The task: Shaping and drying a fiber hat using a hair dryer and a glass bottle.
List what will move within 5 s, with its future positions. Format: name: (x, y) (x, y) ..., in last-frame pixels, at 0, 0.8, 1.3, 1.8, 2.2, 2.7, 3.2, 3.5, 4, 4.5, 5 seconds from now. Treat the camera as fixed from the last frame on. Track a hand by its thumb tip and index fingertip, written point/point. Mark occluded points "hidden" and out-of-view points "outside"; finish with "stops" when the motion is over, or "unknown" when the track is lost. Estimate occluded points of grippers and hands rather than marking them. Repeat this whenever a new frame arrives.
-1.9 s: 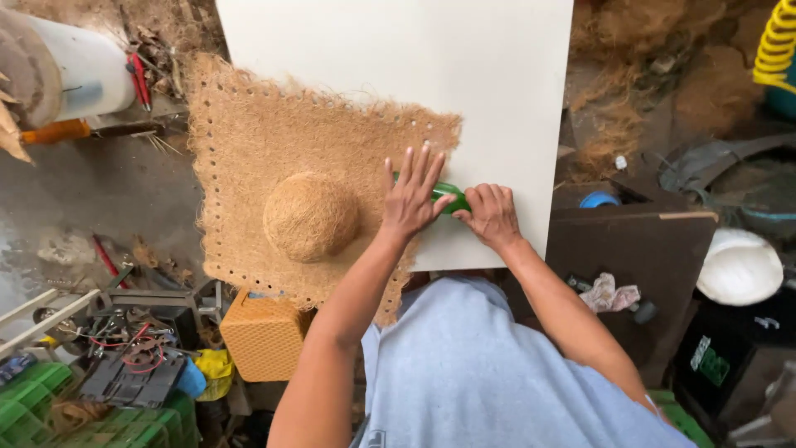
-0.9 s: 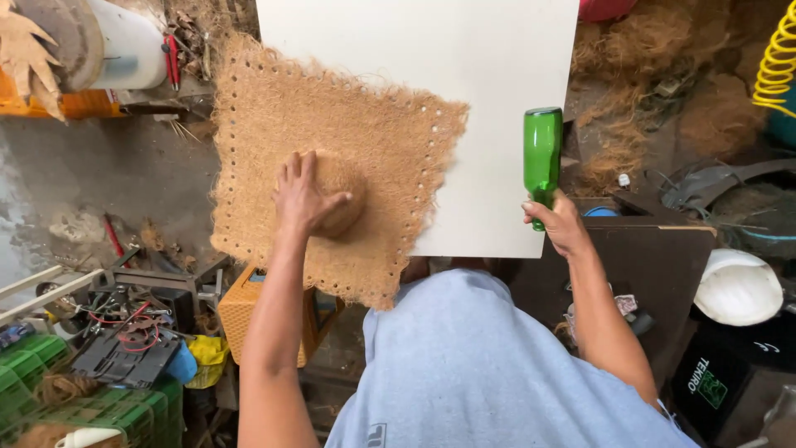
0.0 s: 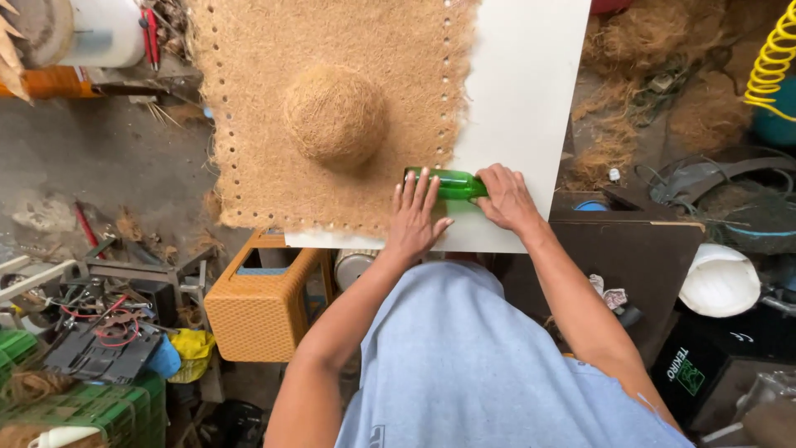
green glass bottle: (456, 185) (472, 143) (473, 133) (449, 250) (449, 253) (452, 234) (455, 213) (449, 216) (450, 164) (444, 155) (442, 160)
left hand: (452, 220)/(437, 178) (482, 154)/(466, 108) (470, 101)/(459, 85) (434, 261)/(430, 236) (442, 271)/(435, 238) (453, 235)/(441, 197) (459, 189)/(443, 156) (380, 198)/(373, 182) (404, 203)/(347, 187) (409, 204)/(350, 184) (408, 212)/(352, 184)
right hand: (479, 200)/(477, 178) (489, 153)/(500, 141) (493, 111)/(500, 137) (464, 239)/(477, 248) (458, 256)/(471, 245) (459, 232)/(469, 226) (469, 191)/(475, 183) (407, 237)/(421, 205) (414, 123)/(430, 124) (402, 112)/(422, 76) (397, 134)/(418, 93)

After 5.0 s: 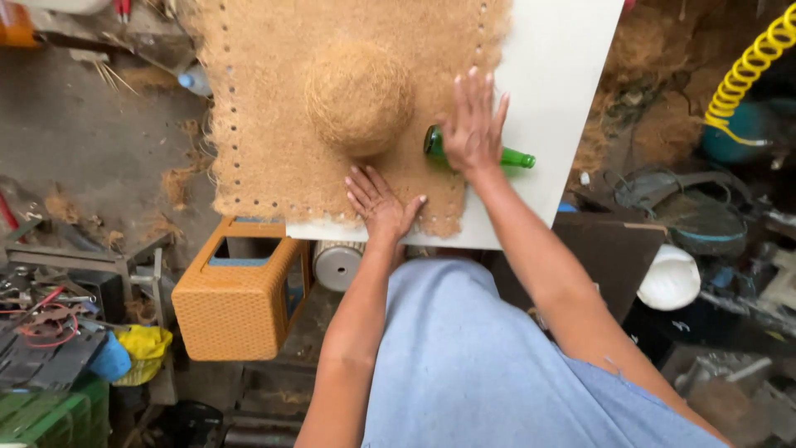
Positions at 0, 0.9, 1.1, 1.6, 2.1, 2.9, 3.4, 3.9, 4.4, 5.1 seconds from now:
green glass bottle: (476, 149) (474, 157) (463, 196) (461, 200) (457, 219) (478, 164) (487, 114) (491, 96) (497, 76) (501, 47)
left hand: (426, 201)/(367, 168) (431, 200)/(369, 167) (420, 217)/(368, 167) (410, 212)/(367, 167) (457, 233)/(444, 198) (469, 113)/(464, 96) (488, 93)/(478, 55) (489, 37)/(480, 2) (493, 43)/(484, 5) outside
right hand: (435, 117)/(456, 76) (434, 127)/(456, 91) (412, 219)/(434, 183) (416, 218)/(435, 188) (437, 214)/(445, 191) (471, 162)/(473, 142) (497, 67)/(503, 53) (503, 65)/(500, 55) (500, 40)/(503, 33) (489, 46)/(501, 18)

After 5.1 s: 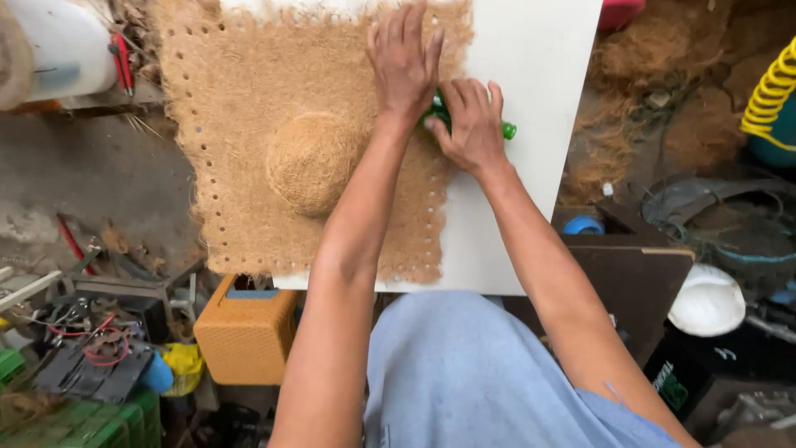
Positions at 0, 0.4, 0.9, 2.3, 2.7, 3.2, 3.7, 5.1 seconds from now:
square coconut fiber hat: (317, 149) (321, 150) (333, 205) (341, 193) (341, 193) (341, 193) (341, 193) (325, 191)
green glass bottle: (445, 115) (487, 136) (464, 229) (498, 110) (499, 106) (494, 104) (502, 83) (471, 288)
left hand: (440, 34)/(423, 4) (365, 168)/(304, 121) (371, 239)/(334, 194) (506, 24)/outside (512, 14)/outside (482, 94)/(475, 55) (483, 31)/outside (336, 234)/(357, 173)
right hand: (430, 117)/(442, 85) (477, 156)/(506, 120) (453, 246)/(473, 213) (529, 50)/(525, 55) (527, 42)/(528, 55) (509, 88)/(511, 80) (521, 55)/(522, 80) (466, 309)/(481, 275)

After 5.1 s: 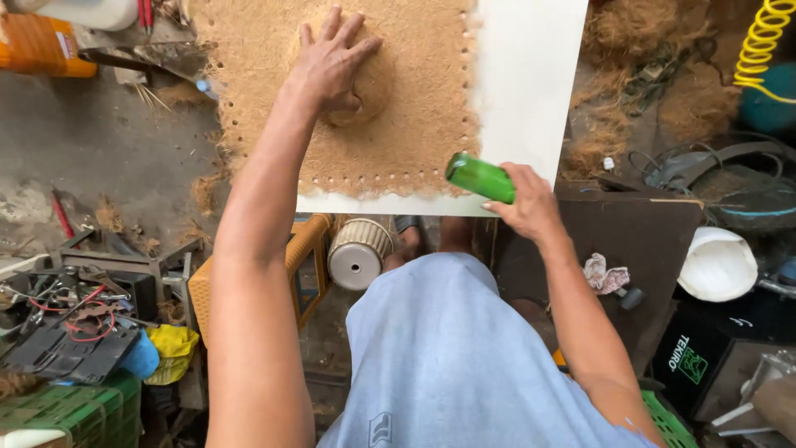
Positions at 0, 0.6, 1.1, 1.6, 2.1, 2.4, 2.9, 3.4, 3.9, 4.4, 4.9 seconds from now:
green glass bottle: (490, 182) (480, 175) (458, 191) (465, 169) (474, 159) (480, 129) (478, 133) (487, 58) (491, 77) (499, 57) (484, 76)
left hand: (355, 110)/(379, 37) (385, 91)/(332, 30) (382, 107)/(341, 43) (465, 177)/(458, 144) (477, 161)/(476, 122) (490, 78)/(476, 39) (470, 152)/(464, 119) (484, 4)/outside (495, 42)/(485, 0) outside (478, 108)/(471, 61)
right hand: (484, 206)/(500, 166) (478, 197)/(484, 159) (456, 209)/(463, 172) (464, 170)/(471, 138) (473, 151)/(483, 120) (495, 68)/(507, 55) (475, 141)/(484, 113) outside (505, 31)/(516, 16) (512, 46)/(514, 39) (492, 105)/(498, 60)

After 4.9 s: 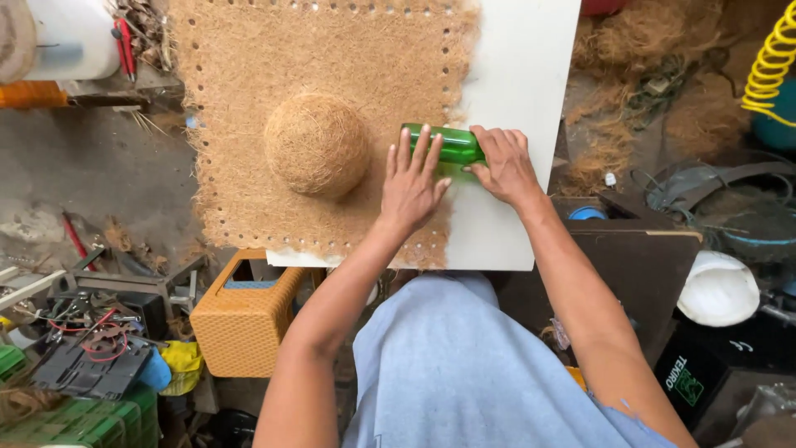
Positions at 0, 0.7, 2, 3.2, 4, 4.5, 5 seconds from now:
green glass bottle: (456, 146) (485, 45) (486, 36) (568, 109) (435, 251) (422, 252) (443, 225)
left hand: (450, 179)/(440, 136) outside (497, 48)/outside (350, 146)/(286, 107) (327, 186)/(337, 122) (336, 182)/(300, 123) (450, 214)/(438, 177)
right hand: (467, 169)/(471, 128) (511, 16)/(515, 48) (496, 49)/(513, 38) (559, 151)/(560, 153) (450, 277)/(466, 260) (439, 275)/(455, 259) (452, 240)/(468, 220)

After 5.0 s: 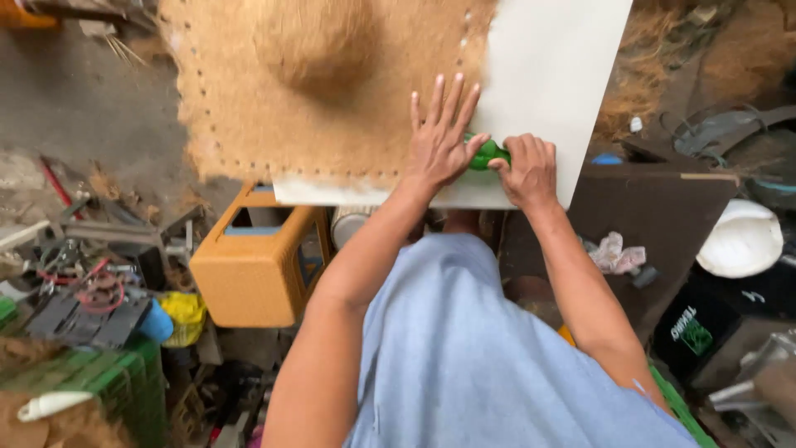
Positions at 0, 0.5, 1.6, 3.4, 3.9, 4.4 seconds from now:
green glass bottle: (479, 151) (477, 126) (520, 38) outside outside outside
left hand: (489, 135)/(479, 87) (476, 162)/(473, 127) outside outside outside outside
right hand: (489, 168)/(505, 147) (502, 118)/(522, 128) (549, 11)/(554, 36) outside outside outside

